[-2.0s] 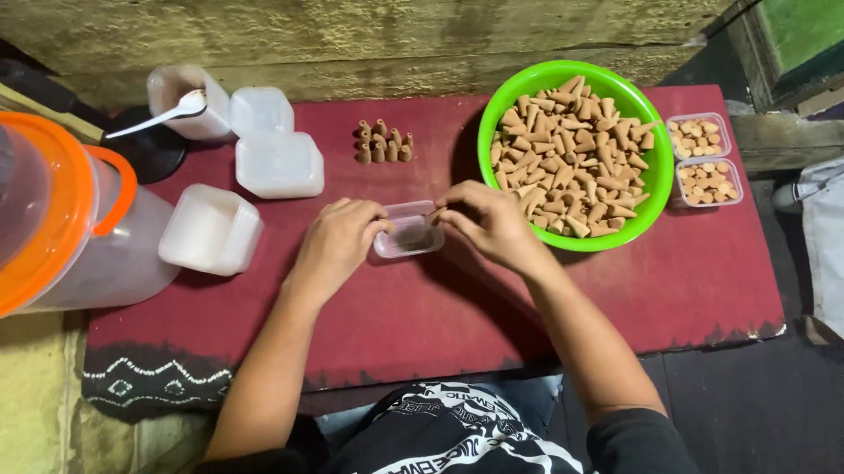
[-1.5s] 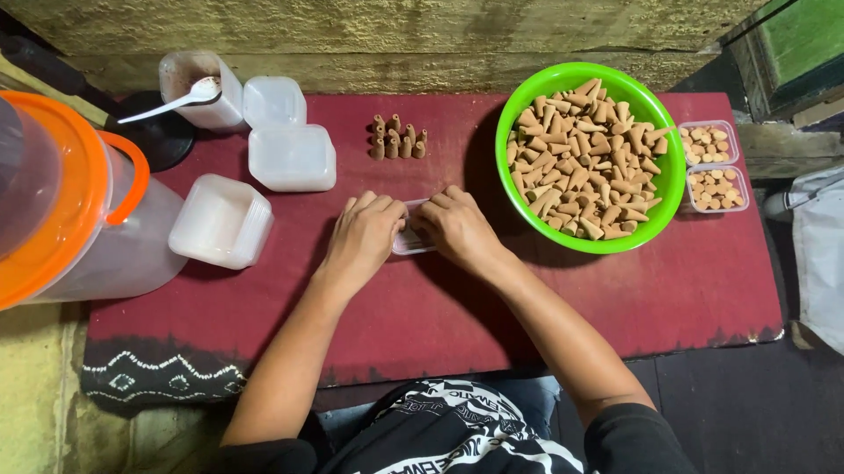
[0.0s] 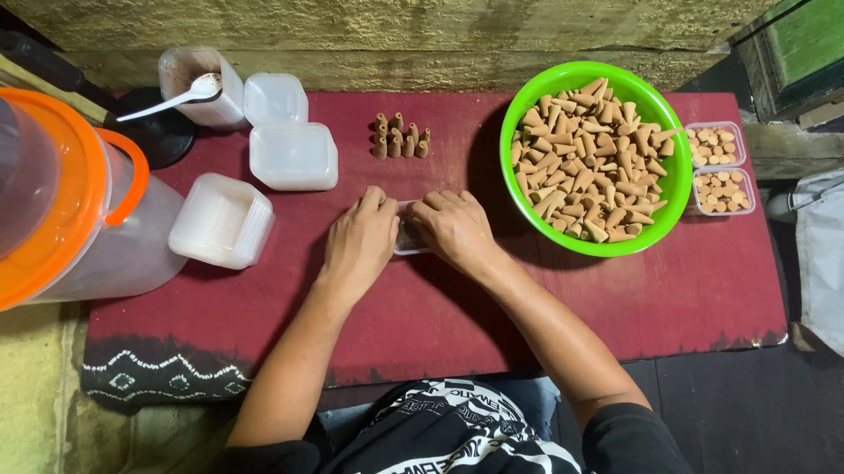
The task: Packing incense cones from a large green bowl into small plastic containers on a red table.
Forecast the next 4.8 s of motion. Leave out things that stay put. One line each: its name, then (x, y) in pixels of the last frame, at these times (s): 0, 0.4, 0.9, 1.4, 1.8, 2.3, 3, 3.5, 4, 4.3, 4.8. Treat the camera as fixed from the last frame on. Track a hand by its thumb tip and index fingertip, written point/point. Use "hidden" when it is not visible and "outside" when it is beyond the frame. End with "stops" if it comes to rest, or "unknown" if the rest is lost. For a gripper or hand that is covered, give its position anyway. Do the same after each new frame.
left hand: (395, 224)/(389, 220) (395, 225)/(390, 220) (392, 222)/(390, 218) (392, 225)/(390, 223) (394, 221)/(392, 219) (396, 219)/(394, 217) (374, 205)/(377, 199) (475, 183)/(476, 179) (628, 160)/(638, 157) (640, 162)/(636, 169) (545, 153)/(552, 137)
right hand: (416, 222)/(419, 217) (417, 221)/(423, 219) (415, 226)/(419, 223) (417, 237)/(419, 230) (415, 226)/(424, 224) (412, 220)/(422, 216) (442, 220)/(461, 233) (579, 216)/(580, 221) (679, 188)/(672, 171) (673, 189)/(666, 170) (653, 151)/(654, 137)

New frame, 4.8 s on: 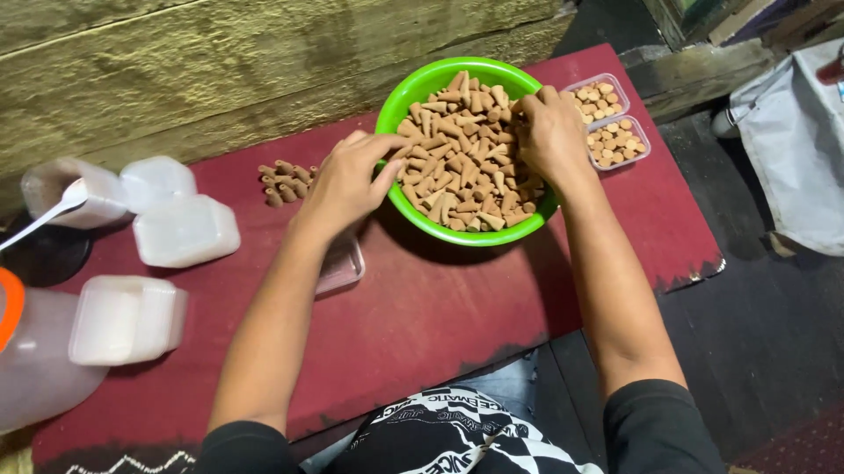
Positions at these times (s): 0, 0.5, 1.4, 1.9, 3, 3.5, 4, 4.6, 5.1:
tan incense cone: hidden (306, 238) hidden hidden (332, 249) stops
tan incense cone: hidden (418, 194) hidden hidden (332, 248) stops
left hand: (403, 164)/(407, 147) (298, 251)/(301, 236) (328, 254)/(326, 253) (326, 254)/(325, 250) (277, 251)/(290, 222) (410, 218)/(416, 197) (408, 203)/(408, 206) (415, 192)/(410, 191) (315, 238)/(319, 234)
right hand: (529, 125)/(524, 112) (434, 193)/(404, 185) (342, 250)/(347, 246) (341, 250)/(344, 246) (387, 248)/(374, 246) (517, 210)/(504, 198) (509, 190)/(494, 176) (463, 161)/(473, 159) (421, 190)/(413, 178)

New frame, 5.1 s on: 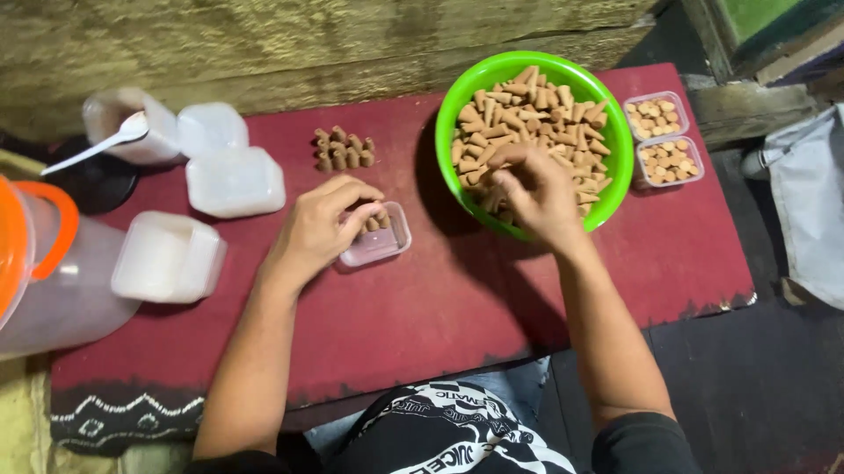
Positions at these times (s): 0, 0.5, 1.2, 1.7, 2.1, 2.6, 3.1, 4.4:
tan incense cone: (378, 207) hidden hidden hidden (348, 244) (348, 244) hidden hidden
tan incense cone: (493, 172) hidden hidden hidden hidden (359, 243) hidden hidden
left hand: (379, 206)/(382, 203) (344, 248)/(343, 245) (346, 248)/(341, 244) (345, 249)/(338, 239) (332, 231)/(325, 234) (309, 230)/(316, 217) (458, 161)/(459, 156) (546, 126)/(538, 126)
right hand: (488, 175)/(483, 162) (370, 242)/(372, 236) (365, 244)/(364, 239) (362, 244)/(361, 240) (374, 238)/(378, 237) (400, 233)/(403, 237) (579, 189)/(575, 176) (609, 164)/(605, 156)

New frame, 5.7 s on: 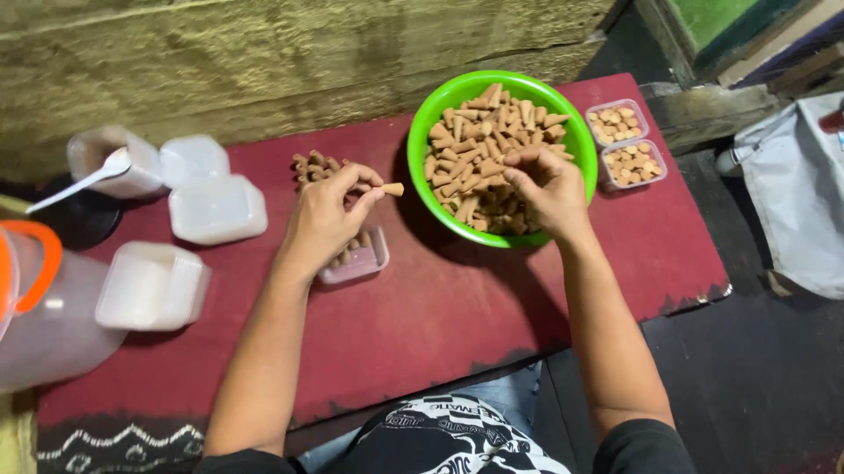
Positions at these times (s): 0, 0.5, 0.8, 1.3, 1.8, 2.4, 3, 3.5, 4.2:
tan incense cone: (392, 190) (352, 255) (351, 256) hidden hidden hidden hidden (357, 255) (357, 255)
tan incense cone: (508, 167) (366, 247) (362, 242) hidden hidden hidden hidden (369, 254) (369, 254)
left hand: (380, 193)/(383, 183) (340, 257)/(343, 252) (349, 258)/(350, 251) (355, 256)/(350, 255) (354, 259)/(349, 256) (352, 260)/(350, 251) (350, 259)/(344, 255) (324, 235)/(336, 227) (490, 178)/(484, 127)
right hand: (504, 172)/(509, 157) (372, 252)/(367, 247) (372, 251)/(373, 247) (373, 252)/(377, 248) (371, 255)/(377, 253) (372, 256)/(376, 246) (371, 256)/(376, 248) (422, 244)/(432, 244) (509, 197)/(526, 162)

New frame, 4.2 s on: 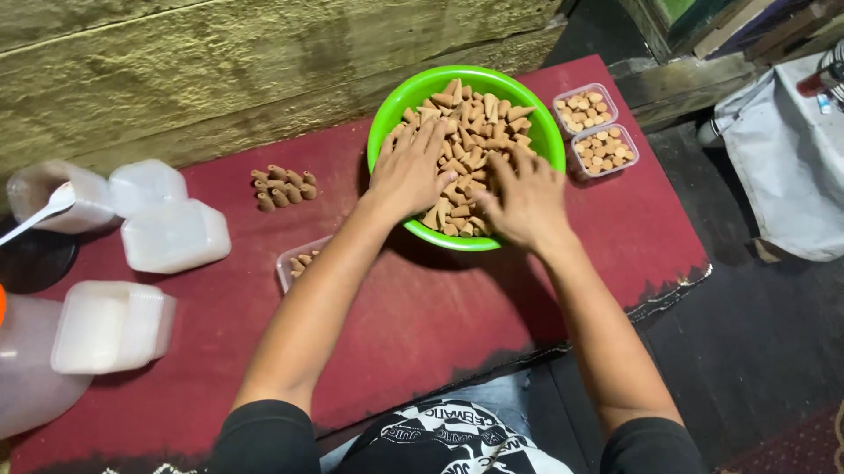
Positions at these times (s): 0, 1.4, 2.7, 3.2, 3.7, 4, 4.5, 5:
tan incense cone: hidden hidden hidden hidden hidden (395, 123) (279, 219) (274, 237)
tan incense cone: hidden hidden hidden hidden hidden hidden (451, 139) (438, 168)
tan incense cone: hidden hidden (591, 96) (536, 111) hidden hidden hidden hidden
left hand: (454, 176)/(443, 124) (405, 139)/(417, 134) (411, 146)/(417, 138) (397, 146)/(410, 136) (396, 146)/(397, 141) (388, 136)/(399, 116) (278, 227)/(285, 206) (274, 251)/(273, 221)
right hand: (474, 195)/(490, 157) (509, 154)/(501, 150) (592, 99)/(599, 91) (536, 127)/(539, 108) (518, 141)/(515, 133) (467, 133)/(459, 123) (451, 148)/(439, 126) (441, 174)/(433, 140)

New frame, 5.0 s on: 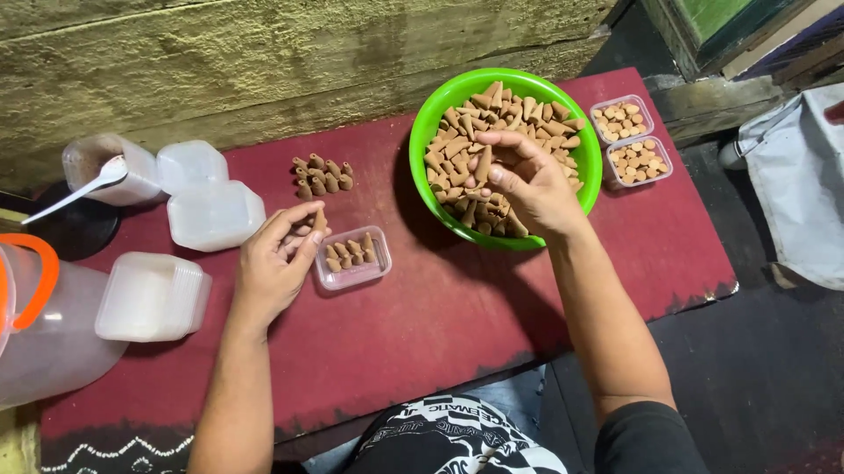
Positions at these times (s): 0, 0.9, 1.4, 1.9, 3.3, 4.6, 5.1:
left hand: (319, 235)/(319, 206) (327, 277)/(327, 271) (329, 279)/(325, 273) (331, 281)/(324, 275) (443, 197)/(450, 192) (482, 152)/(486, 141) (477, 136)/(470, 132)
right hand: (487, 171)/(481, 137) (348, 276)/(351, 272) (351, 275)/(355, 272) (353, 278)/(351, 275) (566, 189)/(567, 175) (568, 184)/(563, 168) (560, 180)/(551, 162)

